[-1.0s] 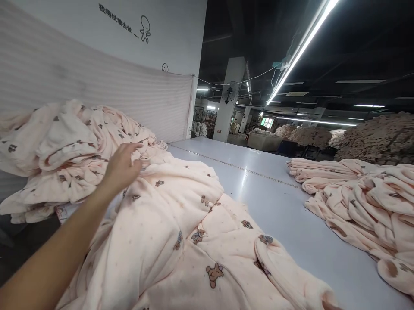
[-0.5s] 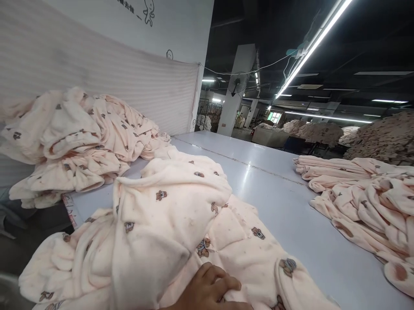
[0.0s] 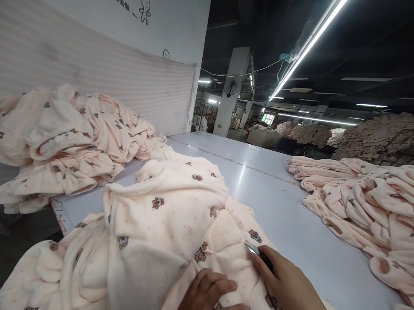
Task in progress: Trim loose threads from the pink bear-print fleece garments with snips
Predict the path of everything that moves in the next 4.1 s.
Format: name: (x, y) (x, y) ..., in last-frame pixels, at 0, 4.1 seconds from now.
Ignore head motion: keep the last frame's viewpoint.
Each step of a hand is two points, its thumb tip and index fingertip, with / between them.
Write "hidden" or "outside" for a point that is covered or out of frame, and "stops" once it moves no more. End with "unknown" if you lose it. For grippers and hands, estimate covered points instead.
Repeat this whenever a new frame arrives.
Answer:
pink bear-print fleece garment: (175, 241) (132, 207)
thread snips: (259, 255) (107, 224)
left hand: outside/(247, 308) (49, 227)/(70, 219)
right hand: (252, 249)/(257, 265) (95, 231)/(109, 226)

